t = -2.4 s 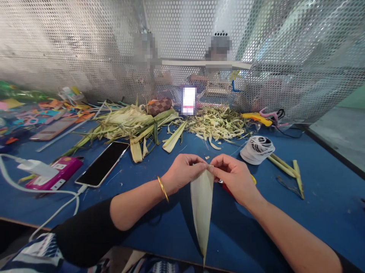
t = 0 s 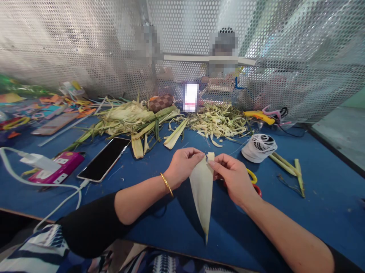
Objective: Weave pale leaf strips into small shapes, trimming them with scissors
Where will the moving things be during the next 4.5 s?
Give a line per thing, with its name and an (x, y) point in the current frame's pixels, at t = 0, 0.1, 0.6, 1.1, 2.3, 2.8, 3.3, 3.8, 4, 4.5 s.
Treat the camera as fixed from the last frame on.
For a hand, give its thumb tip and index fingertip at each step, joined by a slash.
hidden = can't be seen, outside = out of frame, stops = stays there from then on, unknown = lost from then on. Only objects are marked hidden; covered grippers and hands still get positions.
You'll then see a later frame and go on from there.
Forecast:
pale corn husk leaf: (202, 190) (202, 188) (203, 182) (199, 176) (186, 151) (182, 150) (204, 180) (206, 191) (207, 193) (205, 196)
straight pale leaf strip: hidden hidden hidden hidden (243, 149) (249, 186) (232, 229) stops
left hand: (205, 154)/(205, 160) (205, 154)/(205, 159) (205, 148)/(204, 155) (207, 154)/(203, 161) (189, 139)/(189, 144) (184, 136)/(184, 140) (211, 156)/(209, 164) (213, 159)/(212, 166) (214, 161)/(213, 169) (211, 163)/(212, 171)
right hand: (207, 163)/(212, 168) (209, 161)/(214, 167) (206, 163)/(212, 168) (205, 164)/(209, 168) (232, 156)/(235, 163) (233, 159)/(239, 163) (215, 159)/(214, 158) (213, 162)/(215, 164) (213, 162)/(215, 165) (214, 165)/(214, 169)

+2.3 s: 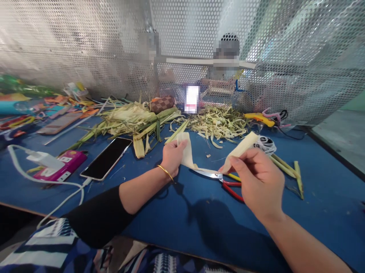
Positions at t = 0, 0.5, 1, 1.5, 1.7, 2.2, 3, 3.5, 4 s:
pale corn husk leaf: (186, 152) (182, 151) (203, 180) (206, 191) (206, 193) (204, 195) (207, 192) (203, 187) (202, 184)
straight pale leaf strip: (241, 149) (246, 185) (230, 226) stops
left hand: (189, 140)/(189, 145) (184, 137)/(184, 141) (211, 157)/(208, 164) (213, 160)/(212, 166) (213, 161)/(212, 169) (211, 163)/(211, 171) (212, 158)/(208, 169) (210, 155)/(206, 167) (208, 153)/(204, 164)
right hand: (231, 157)/(234, 163) (232, 160)/(237, 164) (214, 159)/(213, 159) (212, 162)/(214, 164) (212, 162)/(215, 166) (213, 165)/(214, 169) (212, 162)/(214, 167) stops

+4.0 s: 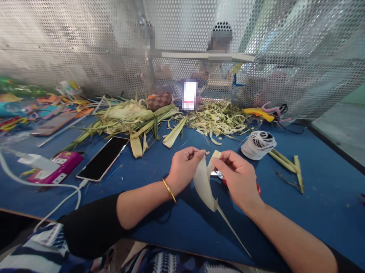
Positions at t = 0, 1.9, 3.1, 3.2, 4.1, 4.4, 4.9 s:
pale corn husk leaf: (202, 182) (183, 147) (209, 186) (210, 187) (214, 188) (212, 186) (213, 185)
pale leaf strip with curled tip: hidden (269, 158) (228, 209) stops
left hand: (207, 151)/(203, 162) (185, 139)/(186, 145) (215, 160)/(214, 164) (214, 160)/(214, 165) (211, 162)/(212, 168) (209, 160)/(211, 165) (211, 158)/(211, 165)
right hand: (211, 159)/(215, 164) (253, 162)/(250, 156) (212, 163)/(214, 162) (211, 165)/(214, 164) (214, 161)/(214, 166) (213, 160)/(213, 162) (213, 159)/(215, 163)

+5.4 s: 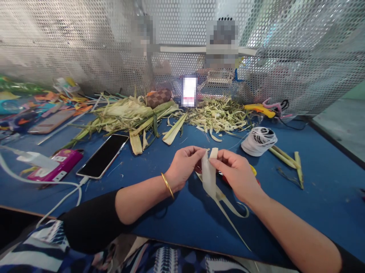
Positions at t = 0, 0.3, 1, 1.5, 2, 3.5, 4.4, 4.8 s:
pale corn husk leaf: (209, 177) (210, 173) (209, 168) (203, 163) (205, 162) (196, 146) (181, 159) hidden
wide curling pale leaf strip: hidden hidden hidden hidden (218, 149) (203, 161) (250, 139) (247, 135)
left hand: (208, 148)/(206, 157) (214, 153)/(210, 163) (213, 150)/(208, 162) (206, 149)/(203, 158) (211, 151)/(208, 161) (196, 139)/(201, 141) (193, 133)/(195, 138) (219, 108)/(224, 105)
right hand: (209, 159)/(209, 163) (214, 155)/(215, 160) (213, 156)/(215, 162) (209, 160)/(209, 161) (219, 154)/(220, 159) (203, 173)/(210, 178) (250, 139)/(248, 139) (249, 134)/(250, 127)

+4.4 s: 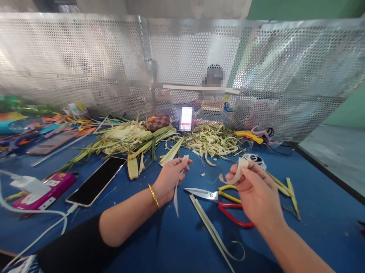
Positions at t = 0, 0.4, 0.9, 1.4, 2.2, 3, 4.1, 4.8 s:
pale corn husk leaf: (177, 186) hidden hidden hidden (190, 156) stops
wide curling pale leaf strip: (240, 168) (238, 162) (235, 164) (228, 165) (206, 196) (194, 186) (212, 184) (215, 182)
thin greenish leaf strip: (209, 162) (209, 162) (213, 161) (209, 169) (190, 181) (193, 193) (193, 218) (193, 220)
left hand: (189, 160)/(192, 164) (213, 136)/(217, 132) (213, 162)/(213, 162) (203, 148)/(206, 147) (181, 153)/(180, 155) (197, 169)/(204, 172) (220, 182)/(224, 203) (220, 183)/(219, 203)
right hand: (240, 168)/(238, 168) (239, 163)/(240, 155) (242, 163)/(242, 152) (234, 166)/(226, 164) (208, 189)/(212, 202) (197, 207)/(199, 211) (221, 181)/(220, 173) (220, 182)/(213, 172)

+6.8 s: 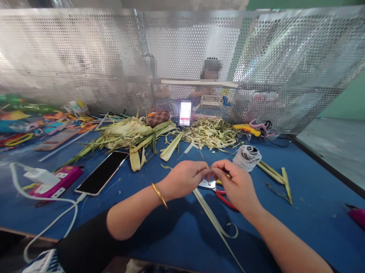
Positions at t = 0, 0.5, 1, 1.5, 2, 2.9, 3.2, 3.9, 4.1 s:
pale leaf strip with curled tip: (218, 223) (218, 223) (218, 223) (212, 209) (211, 202) (203, 181) (204, 181) (200, 187) (202, 190)
wide curling pale leaf strip: (208, 171) (190, 196) (177, 190) (180, 191) (181, 192) (194, 204) (193, 201) (193, 202) (196, 204)
left hand: (208, 170)/(208, 182) (213, 172)/(212, 184) (196, 159)/(197, 167) (199, 163)/(201, 171) (199, 163)/(201, 170) (209, 166)/(205, 178) (209, 168)/(209, 181) (210, 169)/(213, 182) (211, 171)/(214, 185)
right hand: (214, 167)/(212, 173) (215, 169)/(213, 175) (202, 194)/(204, 197) (207, 191)/(205, 195) (207, 191)/(205, 195) (210, 171)/(211, 166) (214, 169)/(212, 174) (221, 163)/(217, 160) (213, 170)/(211, 172)

